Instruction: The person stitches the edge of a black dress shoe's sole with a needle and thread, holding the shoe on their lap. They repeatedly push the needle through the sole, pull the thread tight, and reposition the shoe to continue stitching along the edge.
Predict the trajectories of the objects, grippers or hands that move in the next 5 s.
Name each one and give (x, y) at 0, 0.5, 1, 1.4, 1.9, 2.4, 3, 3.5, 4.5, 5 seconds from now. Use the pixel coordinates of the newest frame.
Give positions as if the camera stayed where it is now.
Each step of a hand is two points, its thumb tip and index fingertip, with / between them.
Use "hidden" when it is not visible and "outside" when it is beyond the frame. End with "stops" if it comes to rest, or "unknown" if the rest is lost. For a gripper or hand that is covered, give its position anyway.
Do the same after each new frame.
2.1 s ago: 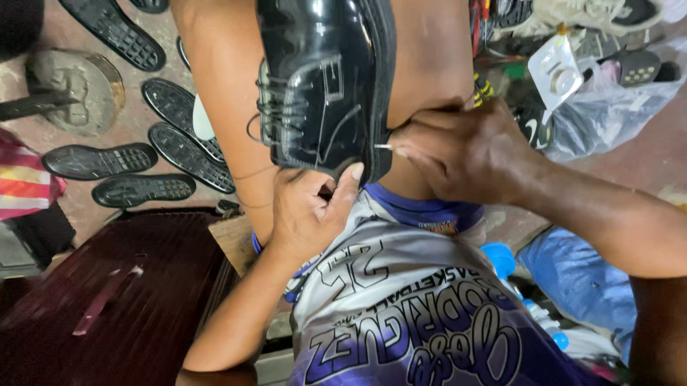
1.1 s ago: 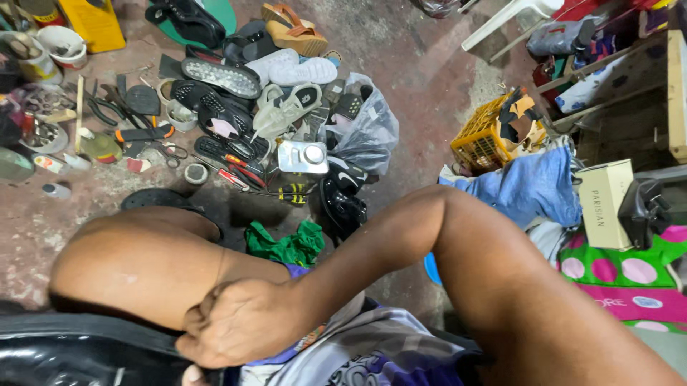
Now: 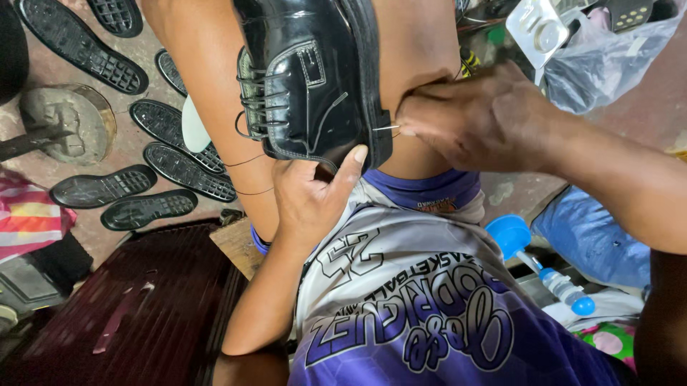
glossy black dress shoe: (311, 70) (294, 80) (316, 75) (355, 62) (326, 65) (306, 77) (311, 67) (297, 61) (292, 45) (256, 75)
brass-handled stitching needle (awl): (403, 127) (378, 133) (392, 121) (455, 86) (426, 107) (383, 121) (390, 112) (488, 82) (474, 122) hidden
black stitching thread: (245, 163) (245, 163) (245, 163) (292, 173) (311, 172) hidden hidden (415, 103) (416, 135) hidden
left hand: (360, 151)/(352, 137) (343, 157)/(338, 145) (319, 170)/(310, 169) (286, 190)/(261, 170) (287, 180)/(301, 184) (321, 159)/(318, 167) (330, 148)/(323, 155) (324, 171)/(310, 166) (382, 159)/(384, 82) (388, 128)/(346, 78)
right hand: (419, 128)/(412, 123) (387, 133)/(389, 130) (403, 124)/(400, 116) (428, 96)/(442, 88) (400, 115)/(395, 105) (403, 121)/(392, 119) (384, 132)/(421, 104) (462, 92)/(500, 68) (445, 146)/(440, 134) unknown

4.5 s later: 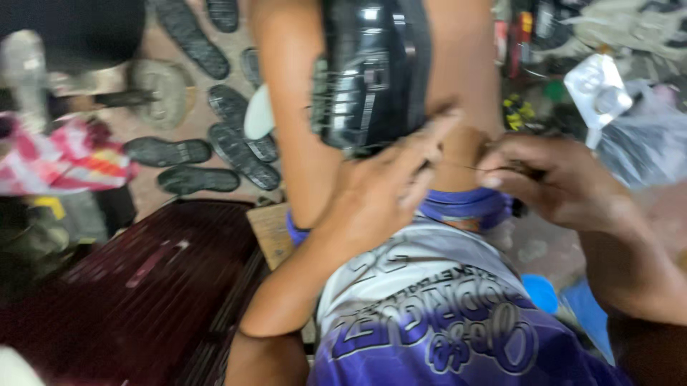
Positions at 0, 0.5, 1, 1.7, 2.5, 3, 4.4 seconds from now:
glossy black dress shoe: (374, 70) (336, 87) (366, 22) (379, 61) (385, 69) (382, 72) (377, 41)
brass-handled stitching needle (awl): (515, 168) hidden hidden (476, 157) (445, 142) hidden hidden
black stitching thread: (459, 165) hidden hidden (448, 127) (486, 116) (449, 134) (298, 125)
left hand: (424, 179)/(443, 114) (435, 154)/(410, 105) (448, 155)/(425, 85) (369, 158)/(366, 155) (334, 163)/(334, 150) (373, 147)/(368, 153) (385, 149)/(380, 138)

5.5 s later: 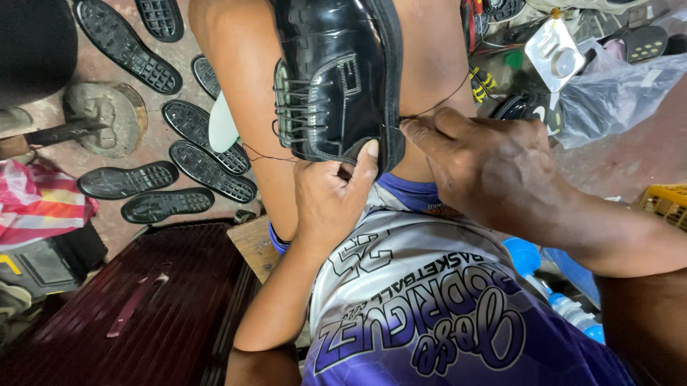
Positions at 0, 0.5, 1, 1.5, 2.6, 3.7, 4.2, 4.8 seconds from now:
glossy black dress shoe: (338, 77) (337, 79) (340, 84) (330, 83) (416, 56) (346, 74) (335, 74) (335, 82)
brass-handled stitching needle (awl): (406, 129) (403, 131) (418, 136) (399, 135) hidden (445, 124) (406, 129) (397, 133)
black stitching thread: (440, 102) (440, 102) (440, 102) (440, 102) (440, 102) (354, 176) (454, 79) (445, 88)
left hand: (374, 149)/(372, 155) (368, 146)/(366, 156) (359, 151)/(360, 164) (369, 153)/(365, 146) (247, 205)/(224, 178) (319, 190)/(327, 192) (345, 160)/(347, 160) (340, 170)/(338, 162)
right hand: (439, 150)/(411, 124) (426, 139)/(408, 127) (433, 137)/(414, 129) (404, 135)/(402, 128) (462, 100)/(479, 99) (417, 134)/(420, 122) (439, 139)/(417, 129) (411, 138)/(404, 132)

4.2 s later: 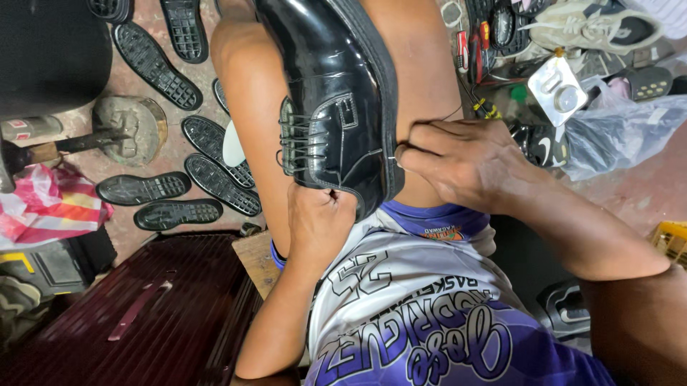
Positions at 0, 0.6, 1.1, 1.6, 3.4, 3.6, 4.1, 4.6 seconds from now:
glossy black dress shoe: (338, 105) (338, 112) (346, 112) (340, 113) (335, 111) (333, 111) (337, 118) (339, 119)
brass-handled stitching needle (awl): (399, 158) (391, 161) (399, 156) (446, 143) hidden hidden hidden (414, 178)
black stitching thread: (449, 114) (443, 120) (416, 127) (431, 140) (433, 164) (436, 160) (410, 156) (452, 139)
left hand: (344, 183)/(346, 183) (339, 191)/(338, 184) (349, 183)/(349, 178) (343, 181)/(342, 175) (415, 202)/(389, 135) (415, 199)/(387, 127) (352, 216)/(354, 206) (321, 195)/(309, 215)
right hand: (429, 169)/(409, 158) (404, 166)/(397, 160) (390, 173)/(415, 155) (424, 153)/(455, 128) (575, 78)/(580, 60) (578, 94)/(581, 70) (444, 175)/(434, 145) (362, 201)/(392, 148)

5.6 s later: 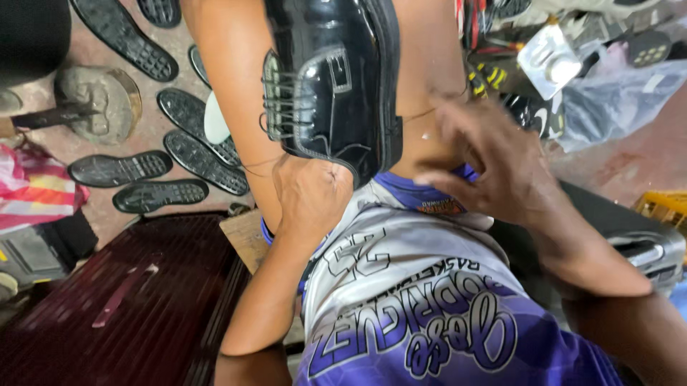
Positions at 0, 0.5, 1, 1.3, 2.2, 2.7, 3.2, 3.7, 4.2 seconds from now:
glossy black dress shoe: (333, 75) (332, 80) (332, 31) outside (346, 61) (337, 66) (329, 70) (340, 75) (328, 72)
brass-handled stitching needle (awl): (454, 135) (476, 128) hidden hidden (464, 147) (415, 132) (392, 117) (412, 127) (427, 120)
black stitching thread: (416, 116) (418, 138) (441, 73) (440, 47) (450, 80) stops
left hand: (341, 162)/(335, 170) (346, 165)/(344, 163) (403, 172)/(410, 140) (254, 150)/(292, 109) (376, 148)/(372, 140) (376, 146)/(371, 133) (369, 141)/(364, 131) (363, 152)/(362, 141) (367, 152)/(362, 135)
right hand: (415, 181)/(429, 96) (432, 133)/(437, 137) (358, 122)/(378, 134) (364, 105)/(382, 120) (458, 133)/(443, 119) (432, 139)/(407, 115) (419, 129)/(393, 111) (432, 129)/(406, 119) (411, 125)/(402, 121)

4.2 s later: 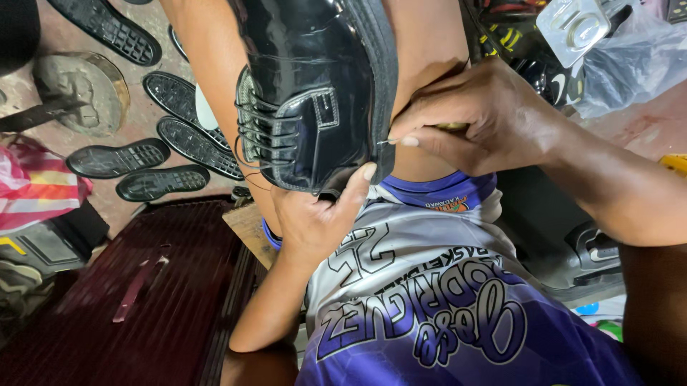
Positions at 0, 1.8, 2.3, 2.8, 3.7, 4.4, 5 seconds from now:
glossy black dress shoe: (317, 91) hidden hidden hidden (351, 65) (351, 86) (351, 90)
brass-handled stitching needle (awl): (429, 130) (428, 162) hidden hidden (521, 113) (484, 147) (463, 167)
black stitching thread: (255, 182) (255, 182) (255, 182) (255, 182) (462, 140) (484, 140) (458, 153)
right hand: (411, 135)/(403, 132) (433, 179)/(425, 162) (427, 172)/(419, 155) (394, 158)/(396, 132) (467, 126)/(516, 115) (463, 154)/(500, 137) (436, 196)/(450, 156)

